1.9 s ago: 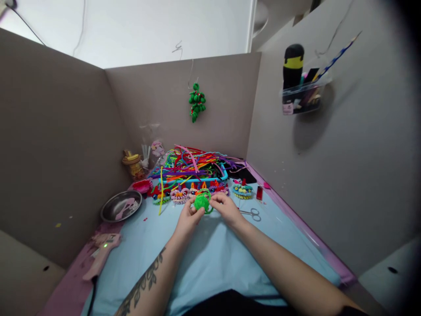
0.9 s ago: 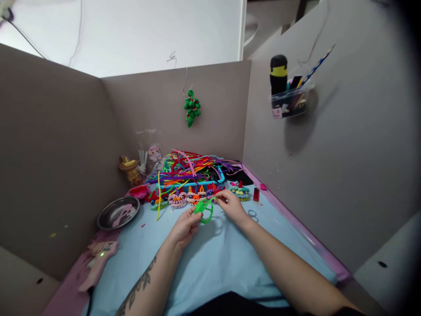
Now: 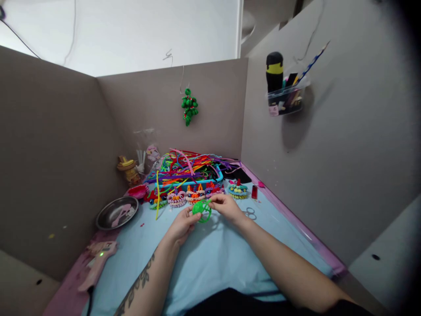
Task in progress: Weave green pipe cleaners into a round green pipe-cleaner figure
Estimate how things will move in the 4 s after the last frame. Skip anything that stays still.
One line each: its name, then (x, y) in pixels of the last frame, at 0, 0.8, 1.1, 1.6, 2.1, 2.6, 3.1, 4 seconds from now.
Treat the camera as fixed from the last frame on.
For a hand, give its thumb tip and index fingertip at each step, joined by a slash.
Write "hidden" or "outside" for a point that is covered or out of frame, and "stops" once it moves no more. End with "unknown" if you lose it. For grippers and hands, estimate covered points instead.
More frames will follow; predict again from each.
left hand: (203, 214)/(203, 209) (203, 213)/(201, 205) (203, 212)/(200, 204) (201, 210)/(198, 203) (201, 210)/(197, 202) (204, 212)/(200, 204) (204, 213)/(201, 205) (198, 208)/(196, 202)
right hand: (208, 204)/(208, 205) (202, 223)/(199, 204) (201, 213)/(200, 202) (204, 211)/(208, 212) (208, 207)/(205, 209) (207, 206)/(205, 204) (207, 206)/(206, 207) (203, 213)/(204, 216)

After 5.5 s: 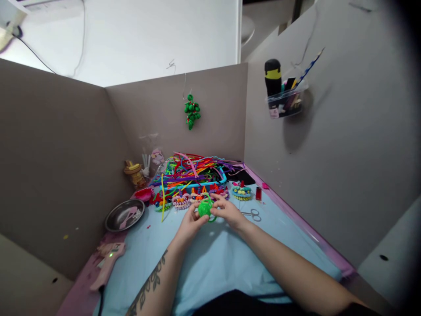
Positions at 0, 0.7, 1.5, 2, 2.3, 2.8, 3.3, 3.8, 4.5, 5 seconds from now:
left hand: (210, 217)/(205, 206) (203, 210)/(203, 202) (196, 208)/(192, 196) (205, 212)/(198, 198) (203, 212)/(198, 200) (203, 210)/(204, 212) (196, 204)/(200, 205) (201, 209)/(202, 207) (205, 214)/(204, 208) (201, 209)/(195, 202)
right hand: (209, 210)/(212, 213) (214, 202)/(217, 206) (212, 209)/(212, 206) (211, 206)/(214, 212) (214, 200)/(217, 207) (215, 200)/(217, 206) (214, 203)/(215, 208) (214, 202)/(215, 208) (217, 198)/(219, 204) (211, 205)/(212, 211)

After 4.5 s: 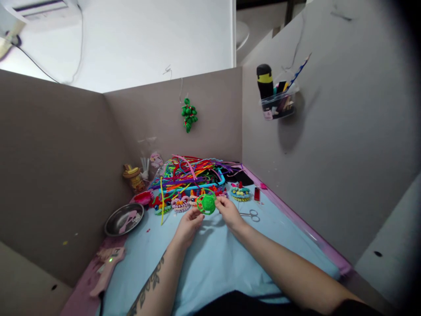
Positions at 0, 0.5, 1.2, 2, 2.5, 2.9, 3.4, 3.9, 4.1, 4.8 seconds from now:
round green pipe-cleaner figure: (207, 204) (203, 209) (203, 210) (206, 214) (206, 212) (203, 208) (201, 209) (200, 210) (202, 211) (204, 212)
left hand: (204, 216)/(203, 210) (200, 211)/(194, 204) (200, 211)/(195, 204) (202, 215)/(198, 208) (199, 211)/(194, 207) (206, 215)/(196, 203) (208, 216)/(198, 204) (204, 213)/(193, 203) (205, 214)/(194, 204) (206, 215)/(197, 206)
right hand: (215, 200)/(217, 206) (210, 207)/(211, 212) (209, 209)/(211, 214) (210, 208)/(209, 203) (210, 207)/(213, 211) (209, 206)/(211, 210) (207, 209)/(210, 214) (213, 203)/(212, 202) (215, 205)/(211, 202) (217, 206)/(210, 206)

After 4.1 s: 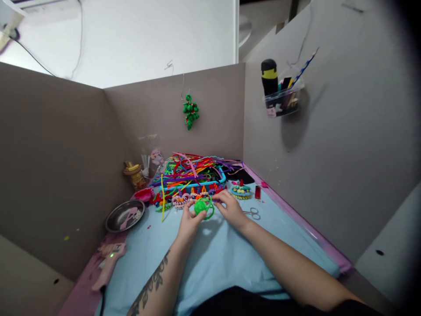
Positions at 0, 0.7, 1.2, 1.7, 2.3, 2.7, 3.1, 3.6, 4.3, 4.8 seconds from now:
left hand: (206, 211)/(195, 202) (207, 212)/(198, 203) (206, 212)/(198, 202) (205, 212)/(198, 202) (204, 210)/(197, 202) (204, 210)/(200, 204) (204, 209)/(202, 204) stops
right hand: (216, 202)/(211, 199) (218, 204)/(211, 203) (211, 210)/(210, 211) (208, 213)/(205, 205) (204, 221)/(205, 225) (210, 210)/(208, 207) (211, 208)/(210, 207) (210, 211)/(211, 212) (209, 213)/(209, 215) (212, 205)/(212, 205)

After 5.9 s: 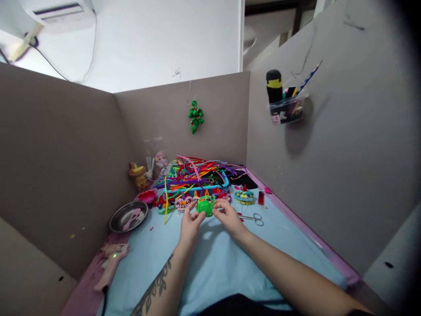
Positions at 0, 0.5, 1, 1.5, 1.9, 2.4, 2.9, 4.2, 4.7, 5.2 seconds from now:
round green pipe-cleaner figure: (205, 207) (207, 209) (210, 211) (206, 205) (205, 205) (210, 205) (209, 212) (214, 209) (215, 207) (215, 204)
left hand: (206, 212)/(197, 202) (207, 213)/(198, 205) (208, 214)/(200, 205) (211, 215)/(198, 201) (208, 214)/(197, 202) (203, 212)/(198, 205) (198, 208)/(198, 205) (208, 213)/(212, 210) (197, 191)/(205, 191) (205, 214)/(204, 209)

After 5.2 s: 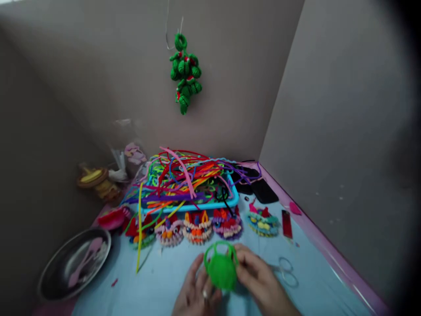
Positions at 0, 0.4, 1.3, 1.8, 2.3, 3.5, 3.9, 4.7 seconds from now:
round green pipe-cleaner figure: (221, 268) (216, 270) (193, 284) (211, 299) outside (182, 221) (184, 204) (189, 203)
left hand: (201, 293)/(200, 258) (201, 290)/(192, 257) (210, 312)/(188, 259) outside/(203, 280) outside/(141, 310) (188, 237)/(182, 204) (184, 208)/(184, 189) (194, 216)/(191, 190)
right hand: (237, 261)/(237, 272) (228, 275)/(232, 282) (208, 283)/(211, 282) (224, 298)/(231, 299) outside (195, 223)/(205, 225) (197, 206)/(204, 210) (208, 204)/(200, 202)

